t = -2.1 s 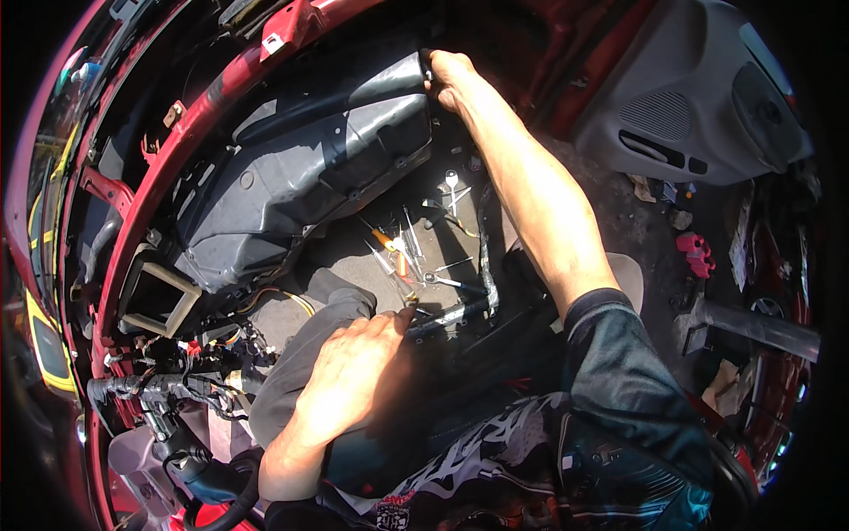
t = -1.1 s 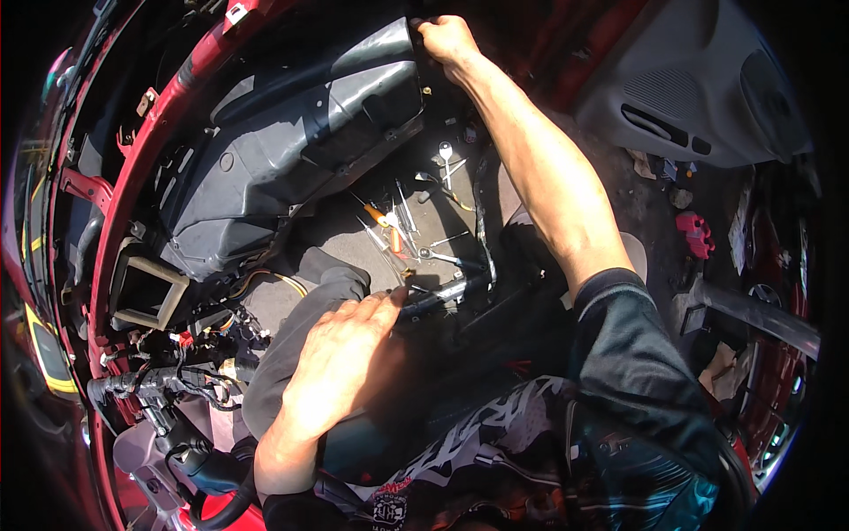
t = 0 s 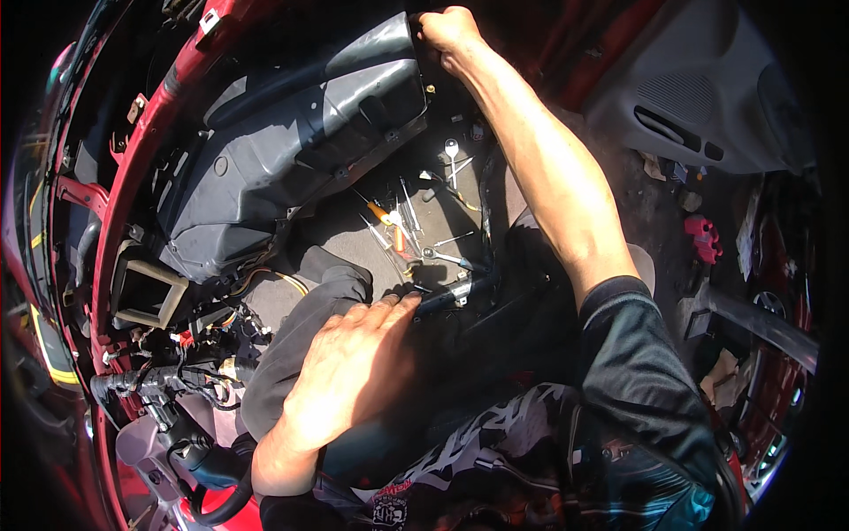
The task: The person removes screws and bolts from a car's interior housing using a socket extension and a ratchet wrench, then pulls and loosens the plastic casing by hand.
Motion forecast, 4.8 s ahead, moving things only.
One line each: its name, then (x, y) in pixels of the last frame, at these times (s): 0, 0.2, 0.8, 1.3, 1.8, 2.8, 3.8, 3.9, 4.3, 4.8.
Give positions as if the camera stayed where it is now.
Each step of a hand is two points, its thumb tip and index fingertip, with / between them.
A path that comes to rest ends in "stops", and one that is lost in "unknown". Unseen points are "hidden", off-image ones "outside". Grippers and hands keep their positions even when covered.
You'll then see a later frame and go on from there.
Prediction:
short silver socket extension: (418, 29) (420, 32) (451, 139) hidden hidden hidden (492, 162) (497, 182) hidden hidden
left hand: (399, 356)/(408, 300) (394, 358)/(402, 304) (403, 354)/(414, 298) (415, 371)/(422, 321) (398, 377)/(406, 329) (394, 384)/(398, 329) (396, 386)/(404, 328) (397, 388)/(407, 331) (453, 427)/(474, 381) (405, 404)/(420, 374)
right hand: (416, 19)/(416, 28) (417, 31)/(425, 37) (450, 147)/(443, 127) (439, 69)/(444, 67) (430, 78)/(438, 71) (441, 70)/(446, 65) (494, 142)/(491, 143) (496, 168)/(495, 170) (452, 274)/(453, 272) (468, 238)/(467, 224)

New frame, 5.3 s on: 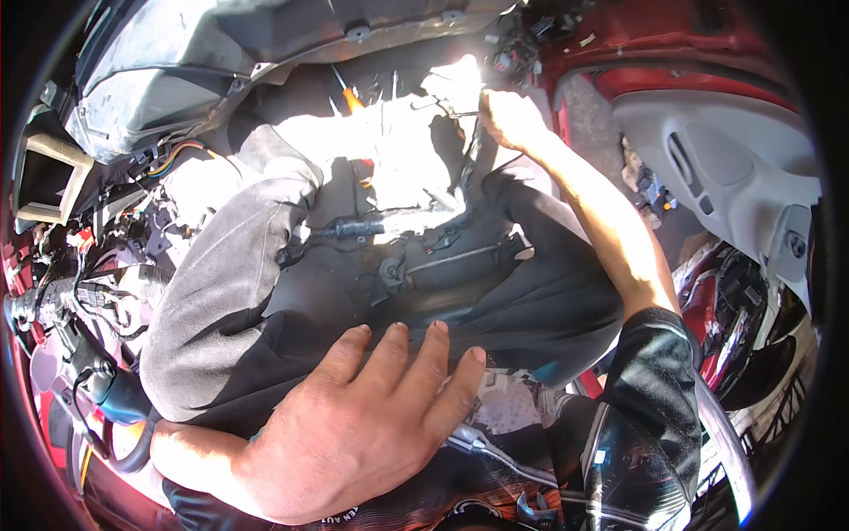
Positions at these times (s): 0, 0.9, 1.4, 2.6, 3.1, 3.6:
green-handled ratchet wrench: (420, 216) (420, 216) (420, 216) (420, 216) (420, 216) (456, 129)
left hand: (419, 408)/(462, 351) (368, 380)/(413, 314) (372, 380)/(422, 315) unknown
right hand: (482, 110)/(485, 105) outside outside outside (483, 108)/(490, 100) (443, 141)/(444, 131)

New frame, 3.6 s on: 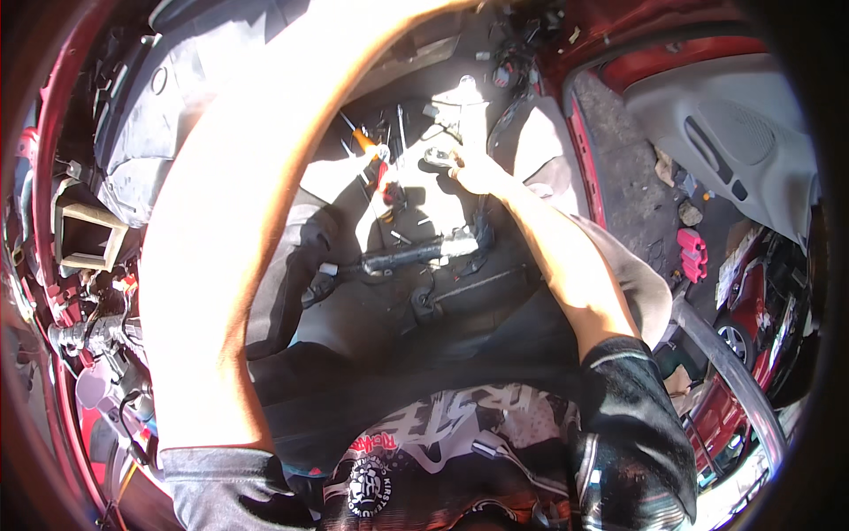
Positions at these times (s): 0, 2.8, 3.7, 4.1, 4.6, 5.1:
green-handled ratchet wrench: (448, 161) hidden hidden (397, 268) stops
red and black ratchet wrench: hidden hidden (389, 164) (398, 179) (569, 18) (563, 18)
right hand: (453, 168)/(453, 158) (435, 257)/(443, 245) (380, 184)/(391, 182) (403, 193)/(407, 193) outside outside

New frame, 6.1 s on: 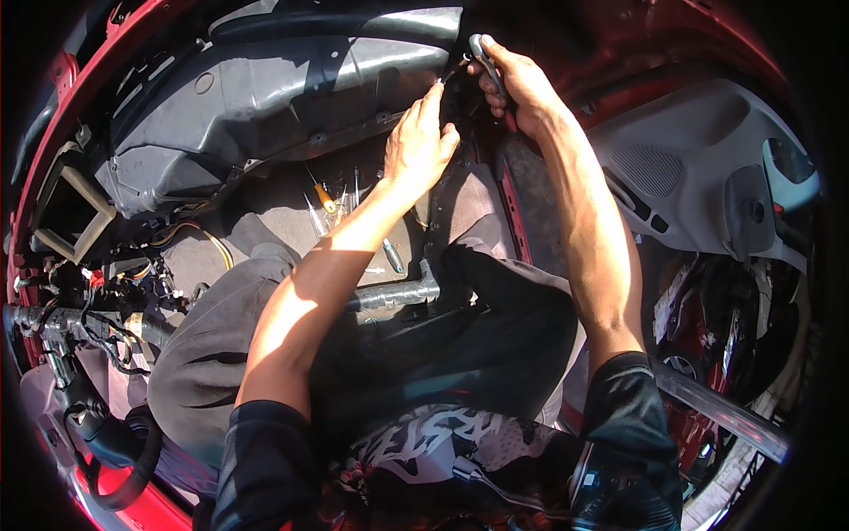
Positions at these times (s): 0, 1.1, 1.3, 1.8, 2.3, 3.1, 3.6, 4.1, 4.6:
dark gray plastic housing: (272, 93) (272, 93) (272, 93) (272, 93) (233, 102) (213, 126) (282, 134) (287, 119) (293, 104)
red and black ratchet wrench: (494, 78) (491, 82) (479, 100) (512, 87) (509, 95) (505, 108) (459, 211) (414, 230) (414, 230)
long steel extension bar: (357, 189) (357, 189) (357, 189) (357, 189) (357, 189) (357, 189) (357, 189) (357, 189) (458, 102)
left hand: (450, 125)/(437, 85) (469, 81)/(462, 74) (473, 83)/(468, 78) (466, 81)/(459, 65) (372, 35)/outside (378, 30)/outside (374, 25)/outside unknown
right hand: (482, 38)/(470, 73) (481, 47)/(493, 80) (491, 39)/(470, 67) (481, 58)/(500, 66) (476, 41)/(483, 39) (478, 93)/(488, 95) (442, 194)/(446, 199) (367, 200)/(375, 199) (451, 96)/(458, 80)

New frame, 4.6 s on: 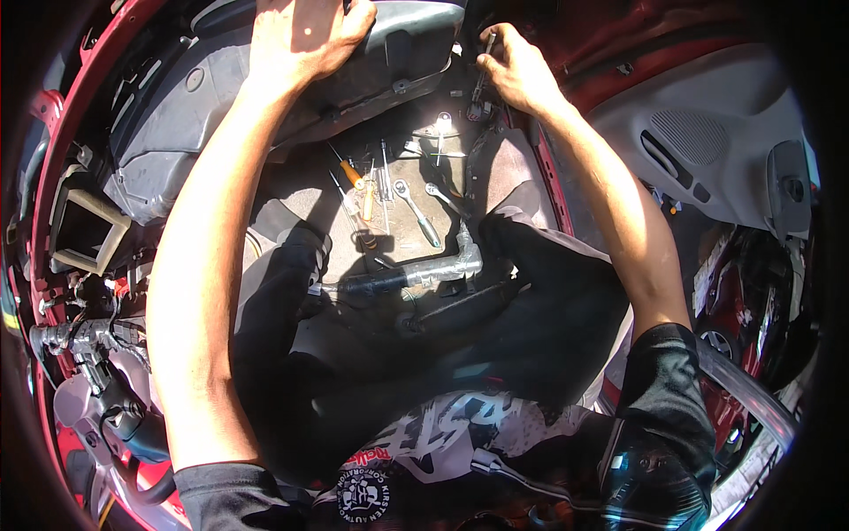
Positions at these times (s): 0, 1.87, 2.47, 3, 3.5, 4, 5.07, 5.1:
dark gray plastic housing: (292, 86) hidden (264, 120) (267, 102) (262, 93) (254, 95) (261, 91) (265, 89)
right hand: (476, 58)/(482, 40) outside outside outside outside outside (485, 12)/(522, 30) (481, 12)/(517, 28)

